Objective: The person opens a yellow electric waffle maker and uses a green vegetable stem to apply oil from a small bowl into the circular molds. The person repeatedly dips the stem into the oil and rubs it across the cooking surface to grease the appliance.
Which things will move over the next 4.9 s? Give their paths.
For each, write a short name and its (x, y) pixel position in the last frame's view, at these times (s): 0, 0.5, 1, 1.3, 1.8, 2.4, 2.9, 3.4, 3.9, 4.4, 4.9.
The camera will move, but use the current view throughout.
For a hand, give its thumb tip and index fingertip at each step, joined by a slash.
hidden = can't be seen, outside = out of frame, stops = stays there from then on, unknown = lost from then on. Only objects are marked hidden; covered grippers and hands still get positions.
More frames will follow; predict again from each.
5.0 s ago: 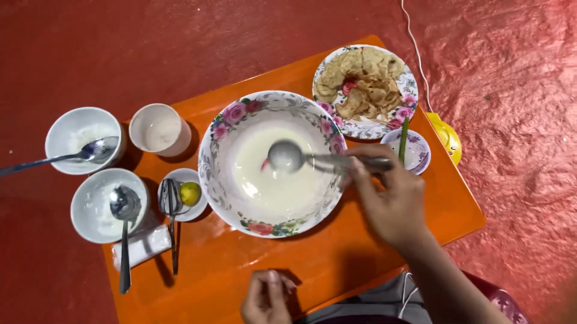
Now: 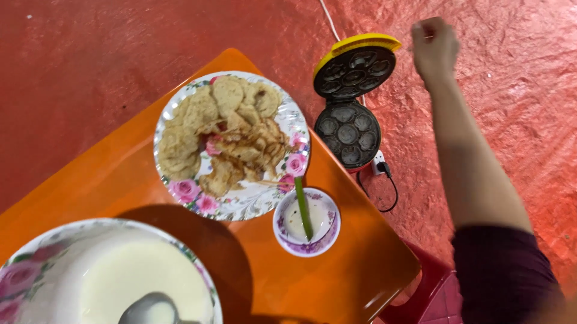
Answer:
small purple floral bowl: (307, 221) (307, 221) (303, 224) (313, 221) (365, 216) (368, 176) (349, 161) (321, 172) (320, 173) (324, 170) (326, 169)
green vegetable stem: (303, 208) (303, 208) (302, 211) (332, 200) (407, 227) (399, 195) (426, 136) (351, 116) (353, 115) (352, 118) (346, 122)
right hand: (415, 26)/(416, 32) (298, 221)/(319, 212) (296, 230)/(309, 207) (329, 232)/(337, 211) (426, 254)/(439, 246) (436, 207)/(432, 199) (453, 137)/(446, 133) (365, 116)/(360, 112) (363, 116)/(366, 114) (362, 118)/(365, 116) (365, 118)/(365, 120)

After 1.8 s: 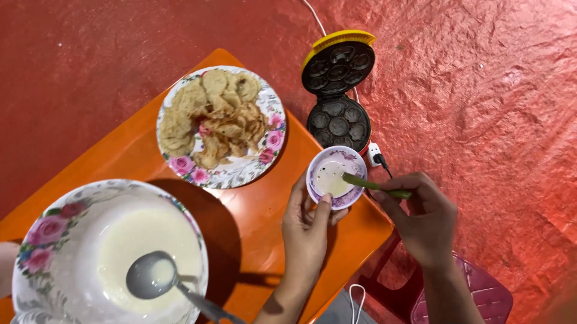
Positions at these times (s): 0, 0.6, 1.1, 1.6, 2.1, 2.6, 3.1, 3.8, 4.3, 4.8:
small purple floral bowl: (336, 177) (338, 143) (322, 133) (300, 145) (299, 146) (302, 143) (303, 142) (317, 131) (319, 131) (309, 132)
green vegetable stem: (374, 185) (369, 160) (397, 112) (340, 107) (342, 107) (341, 110) (336, 114) (362, 140) (344, 133) (366, 113)
left hand: (326, 198)/(313, 171) (339, 151)/(323, 129) (327, 137)/(304, 120) (307, 148)/(280, 133) (303, 147)/(275, 134) (305, 146)/(279, 132) (306, 145)/(279, 131) (317, 146)/(293, 125) (317, 146)/(296, 126) (316, 143)/(288, 127)
right hand: (376, 193)/(384, 184) (386, 156)/(383, 150) (411, 105)/(404, 102) (349, 104)/(345, 101) (348, 105)/(351, 103) (347, 107)/(350, 105) (350, 106)/(350, 108) (383, 129)/(388, 120) (355, 127)/(361, 125) (391, 96)/(392, 97)

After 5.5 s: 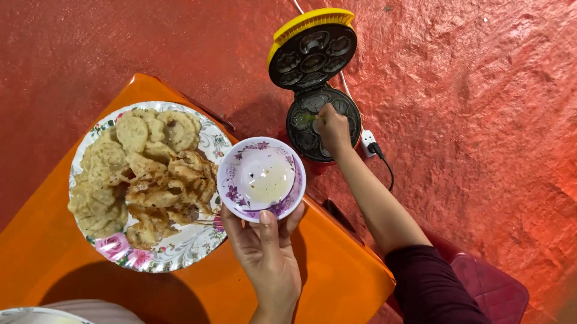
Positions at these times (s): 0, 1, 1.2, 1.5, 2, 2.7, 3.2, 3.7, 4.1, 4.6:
small purple floral bowl: (261, 179) (272, 179) (274, 185) (273, 189) (267, 183) (267, 179) (269, 181) (270, 183) (271, 184) (274, 191)
green vegetable stem: (308, 119) (368, 111) (333, 183) (316, 197) (367, 123) (329, 131) (326, 132) (327, 131) (382, 104) (318, 205)
left hand: (266, 214)/(229, 190) (277, 216)/(245, 189) (279, 221)/(245, 190) (278, 227)/(246, 190) (271, 221)/(241, 190) (271, 214)/(237, 186) (272, 217)/(239, 189) (273, 220)/(240, 189) (275, 222)/(238, 189) (278, 232)/(239, 194)
right hand: (320, 118)/(321, 120) (389, 121)/(395, 123) (360, 186)/(367, 181) (332, 201)/(344, 196) (394, 124)/(396, 123) (338, 129)/(340, 131) (338, 127)/(339, 131) (340, 122)/(340, 131) (396, 111)/(404, 114) (338, 216)/(338, 212)

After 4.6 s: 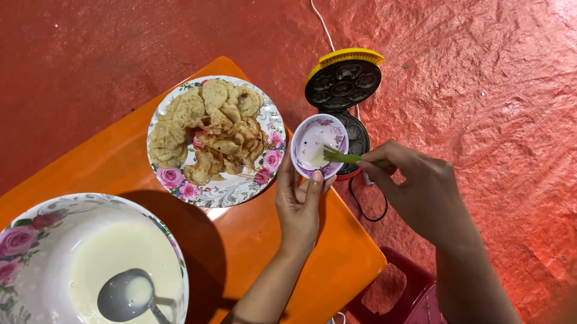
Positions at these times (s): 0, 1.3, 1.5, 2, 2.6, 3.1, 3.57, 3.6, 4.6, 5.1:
green vegetable stem: (352, 159) (361, 131) (361, 134) (358, 131) (358, 145) (395, 132) (343, 162) (342, 161) hidden hidden
right hand: (365, 169)/(365, 166) (366, 136)/(365, 138) (369, 135)/(368, 137) (367, 132)/(363, 132) (374, 133)/(369, 138) (413, 137)/(417, 141) (353, 171)/(356, 169) (354, 170)/(357, 168) (338, 153)/(340, 156) (334, 153)/(337, 158)

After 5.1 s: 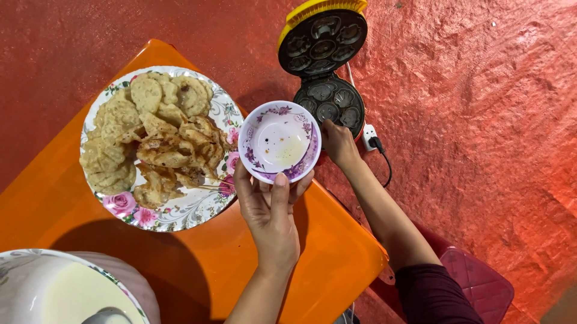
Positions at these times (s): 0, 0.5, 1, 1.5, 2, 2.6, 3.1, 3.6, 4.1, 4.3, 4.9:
green vegetable stem: hidden hidden hidden hidden (333, 155) (330, 157) (391, 95) (356, 128) (359, 123) (353, 122) (395, 97)
left hand: (282, 176)/(248, 150) (283, 179)/(249, 153) (280, 179)/(245, 151) (280, 178)/(247, 148) (288, 185)/(257, 154) (291, 185)/(256, 153) (288, 183)/(255, 153) (280, 178)/(246, 148) stops
right hand: (324, 129)/(327, 134) (322, 129)/(323, 131) (321, 131)/(322, 129) (338, 122)/(338, 121) (363, 160)/(366, 155) (348, 158)/(349, 155) (420, 97)/(419, 98) (366, 127)/(368, 128) (366, 124)/(368, 125) (361, 126)/(362, 127) (413, 100)/(414, 103)

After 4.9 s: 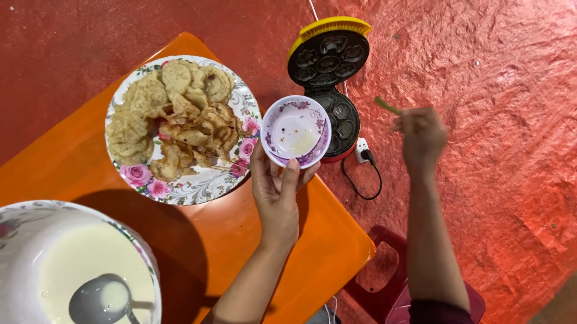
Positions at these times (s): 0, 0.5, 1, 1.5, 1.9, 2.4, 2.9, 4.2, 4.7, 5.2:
green vegetable stem: (389, 108) (325, 150) (328, 148) (332, 144) (332, 145) (371, 109) (336, 147) (368, 129) (329, 160) (327, 166)
left hand: (291, 161)/(263, 132) (292, 167)/(268, 137) (293, 166)/(268, 137) (296, 166)/(269, 137) (293, 165)/(265, 135) (292, 164)/(263, 134) (292, 159)/(264, 130) (291, 162)/(264, 130) (293, 170)/(265, 136) (293, 173)/(264, 137)
right hand: (405, 113)/(405, 114) (340, 155)/(343, 157) (341, 151)/(346, 152) (343, 144)/(349, 145) (350, 138)/(350, 137) (390, 112)/(389, 115) (340, 149)/(343, 149) (383, 136)/(383, 139) (346, 163)/(342, 159) (353, 162)/(349, 162)

